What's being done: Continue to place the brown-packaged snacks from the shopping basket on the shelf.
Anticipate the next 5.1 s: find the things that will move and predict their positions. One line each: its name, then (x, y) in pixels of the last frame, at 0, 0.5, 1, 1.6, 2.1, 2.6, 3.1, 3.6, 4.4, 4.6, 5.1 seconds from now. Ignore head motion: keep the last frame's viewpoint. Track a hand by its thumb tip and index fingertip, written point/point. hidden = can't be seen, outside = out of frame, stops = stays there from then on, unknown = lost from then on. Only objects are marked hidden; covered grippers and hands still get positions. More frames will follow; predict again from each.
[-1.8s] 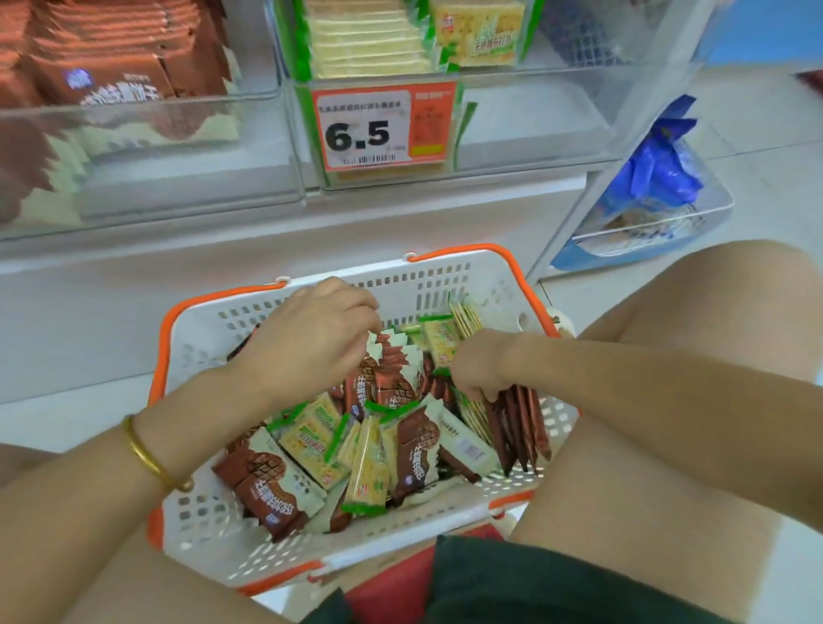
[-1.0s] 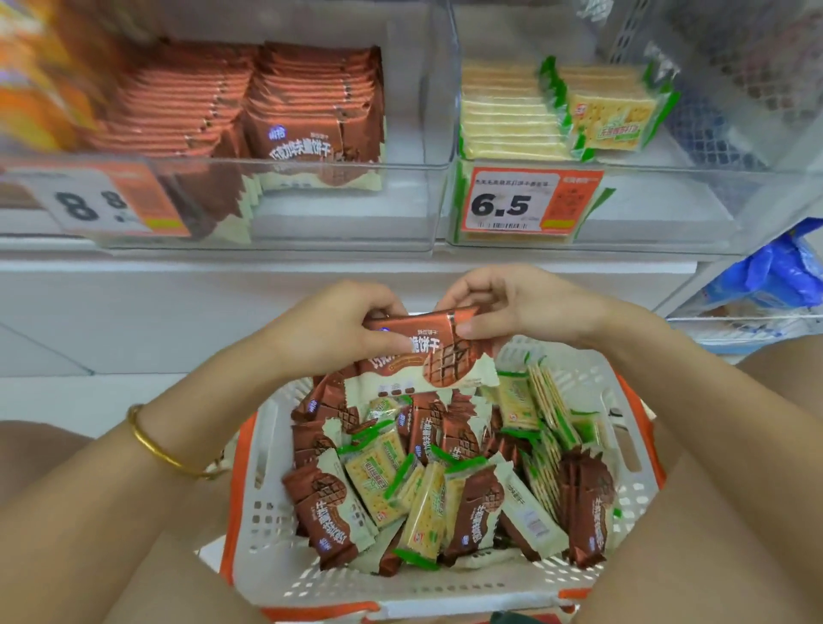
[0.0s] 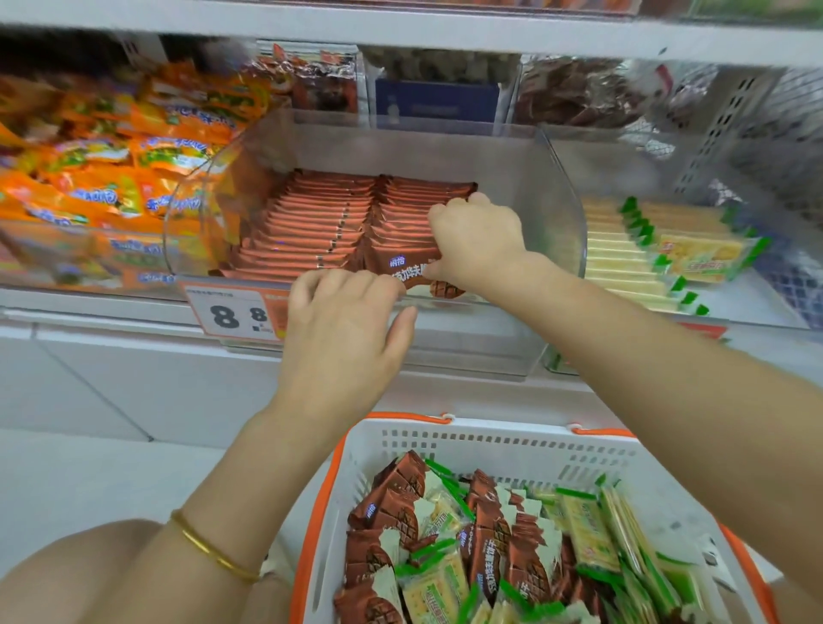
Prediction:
brown chocolate waffle packet: hidden hidden outside outside (633, 621) (516, 451) (436, 253) (417, 286) (422, 297) stops
brown chocolate waffle packet: outside outside outside outside outside outside outside outside outside outside (527, 541)
left hand: (407, 305)/(395, 301) (432, 321)/(440, 296) (556, 564)/(569, 560) (558, 539)/(573, 542) (570, 541)/(574, 520) (500, 454)/(497, 426) (388, 309)/(383, 278) (383, 331)/(387, 292) (502, 508)/(501, 504) (505, 508)/(501, 505) (494, 520)/(492, 481)
right hand: (422, 262)/(440, 218) (466, 246)/(476, 225) outside/(646, 616) (680, 618)/(670, 614) (632, 541)/(637, 551) (536, 450)/(532, 414) (429, 244)/(443, 219) (415, 270)/(437, 223) outside/(549, 600) outside/(549, 613) (547, 509)/(567, 504)

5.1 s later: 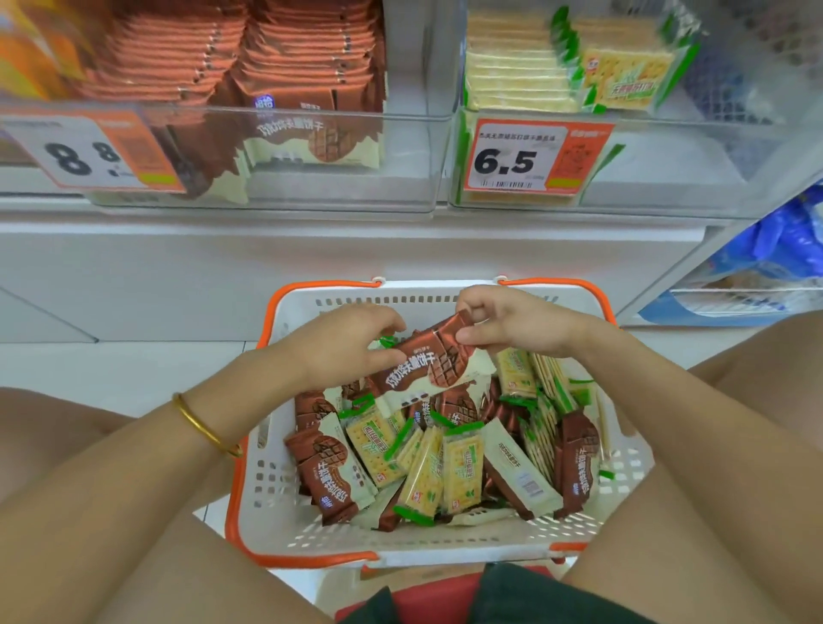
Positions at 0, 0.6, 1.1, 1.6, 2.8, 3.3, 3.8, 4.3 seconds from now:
brown chocolate waffle packet: (431, 363) (364, 283) (303, 126) (298, 116) (336, 130) (336, 130) (336, 130) hidden
brown chocolate waffle packet: (577, 461) (577, 461) (577, 461) (577, 461) (583, 468) (514, 370) (372, 193) (303, 119)
left hand: (406, 353)/(408, 325) (351, 264)/(354, 255) (274, 92)/(275, 68) (238, 100)/(245, 130) (497, 364)/(497, 362) (490, 370)/(491, 344) (341, 153)/(333, 112) (245, 138)/(221, 92)
right hand: (456, 340)/(471, 332) (379, 272)/(376, 254) (290, 116)/(306, 96) (294, 102)/(305, 70) (577, 435)/(570, 425) (541, 353)/(547, 343) (373, 198)/(381, 181) (313, 109)/(318, 67)

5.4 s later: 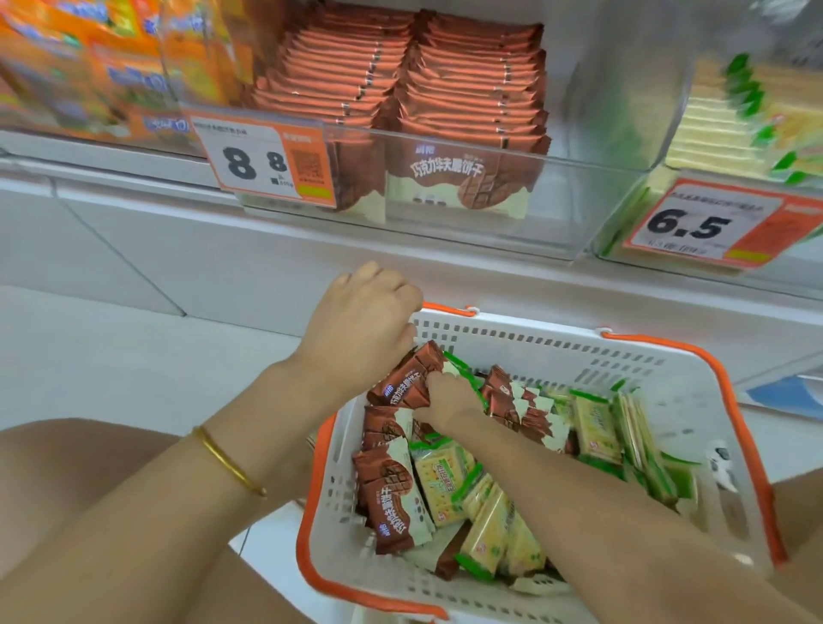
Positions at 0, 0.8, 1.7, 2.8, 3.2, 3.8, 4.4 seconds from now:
brown chocolate waffle packet: (409, 380) (475, 261) (461, 162) (461, 162) hidden hidden hidden
brown chocolate waffle packet: hidden (409, 379) (409, 379) (469, 213) (459, 156) (458, 194) (458, 194)
left hand: (400, 323)/(401, 313) (452, 250)/(464, 217) (382, 241)/(388, 220) (448, 206)/(438, 166) (383, 148)/(393, 62) (370, 204)/(389, 178) (394, 354)/(408, 329)
right hand: (413, 410)/(431, 395) (480, 281)/(491, 250) (450, 173)/(481, 142) (480, 219)/(482, 181) (472, 137)/(476, 114) (519, 131)/(497, 115) (381, 468)/(382, 439)

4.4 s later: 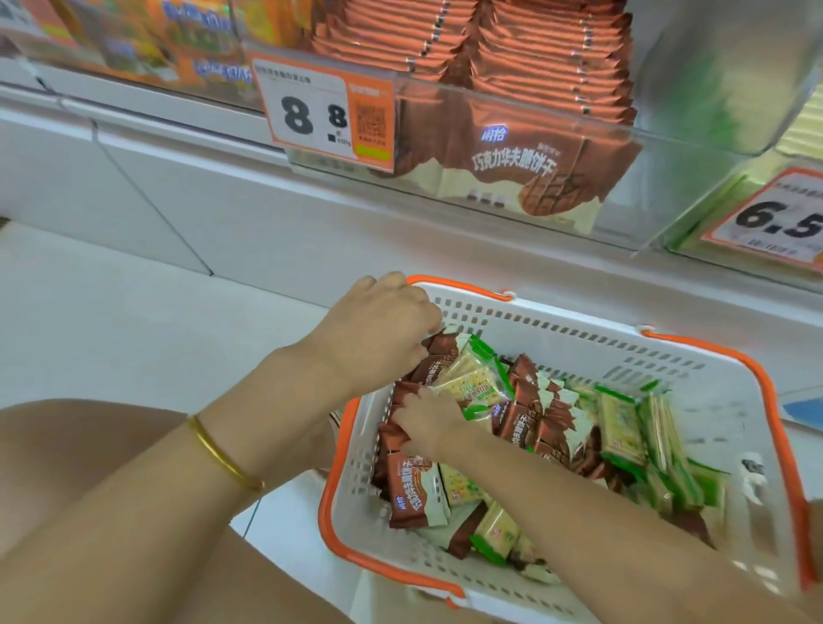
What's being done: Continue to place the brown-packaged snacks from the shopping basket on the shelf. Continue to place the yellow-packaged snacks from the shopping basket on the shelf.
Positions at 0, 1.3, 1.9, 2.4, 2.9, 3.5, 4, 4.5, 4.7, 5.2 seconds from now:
brown chocolate waffle packet: (406, 401) (597, 29) (543, 174) (537, 177) (470, 169) stops
yellow cracker packet with green ends: hidden hidden hidden hidden outside (692, 439) (636, 408) (759, 404) (816, 395) outside
left hand: (434, 332)/(448, 308) outside (554, 83)/(532, 123) (562, 69)/(508, 132) (670, 185)/(648, 193) (615, 405)/(600, 397) (630, 373)/(618, 371) (755, 397)/(719, 315) outside/(795, 363) outside
right hand: (401, 445)/(402, 416) (653, 4)/outside (625, 76)/(630, 119) (638, 94)/(615, 128) outside/(798, 89) (714, 418)/(691, 400) (651, 410)/(635, 403) (742, 387)/(759, 372) (797, 355)/(798, 356) outside

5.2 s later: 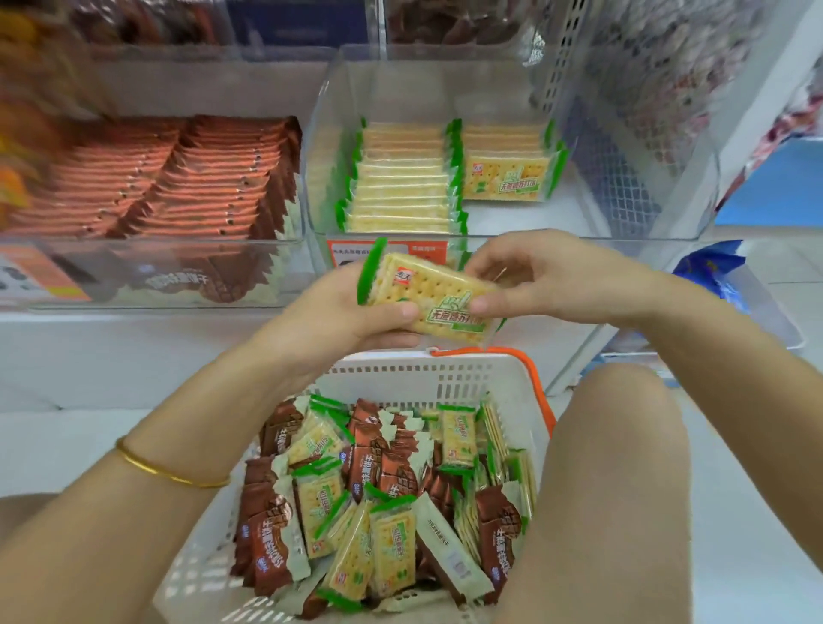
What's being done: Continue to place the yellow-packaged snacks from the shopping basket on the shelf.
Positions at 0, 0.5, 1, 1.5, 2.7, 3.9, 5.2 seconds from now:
yellow cracker packet with green ends: (431, 299) (530, 127) (506, 184) (508, 185) (508, 185) hidden hidden
yellow cracker packet with green ends: hidden hidden (505, 403) (505, 403) (470, 423) (513, 192) (511, 199)
left hand: (418, 313)/(432, 285) (444, 155)/(433, 118) (464, 191)/(455, 194) (465, 186)/(459, 178) (458, 427)/(456, 388) (461, 197)/(443, 221) (409, 438)/(421, 430)
right hand: (463, 311)/(459, 296) (551, 147)/(559, 149) (535, 174)/(537, 147) (529, 148)/(550, 110) (485, 385)/(494, 376) (523, 197)/(540, 159) (530, 454)/(514, 461)

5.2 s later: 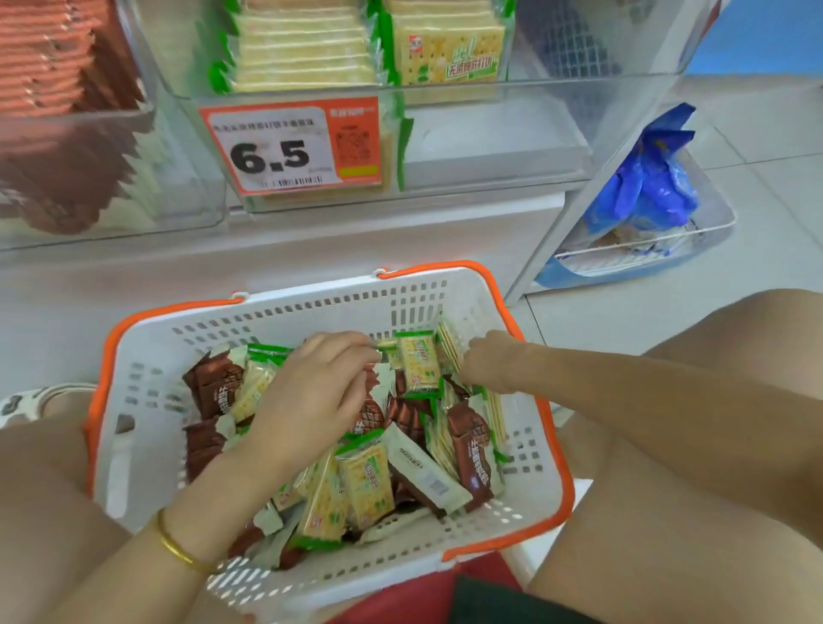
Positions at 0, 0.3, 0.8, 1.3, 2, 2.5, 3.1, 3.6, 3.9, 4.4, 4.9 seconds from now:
yellow cracker packet with green ends: (492, 414) (493, 399) (432, 345) outside (451, 65) (453, 65) (453, 65) (453, 65) (453, 65) (453, 65) hidden
yellow cracker packet with green ends: hidden hidden hidden hidden (463, 343) (463, 343) (450, 374) (396, 392) (388, 360) (459, 166) (464, 67)
left hand: (365, 370)/(377, 361) (376, 380)/(389, 368) (397, 345)/(403, 321) (369, 11)/outside (383, 28)/(361, 95) (386, 222)/(393, 203) (378, 376)/(389, 362) (401, 390)/(402, 369) (388, 353)/(395, 331) (466, 135)/(453, 87) (389, 30)/(355, 89)
right hand: (495, 366)/(478, 376) (491, 357)/(493, 363) (457, 293)/(467, 308) outside/(535, 18) (449, 72)/(467, 7) (440, 176)/(454, 149) (456, 379)/(454, 376) (403, 339)/(409, 331) (404, 288)/(408, 298) (488, 156)/(482, 90) (481, 81)/(500, 25)

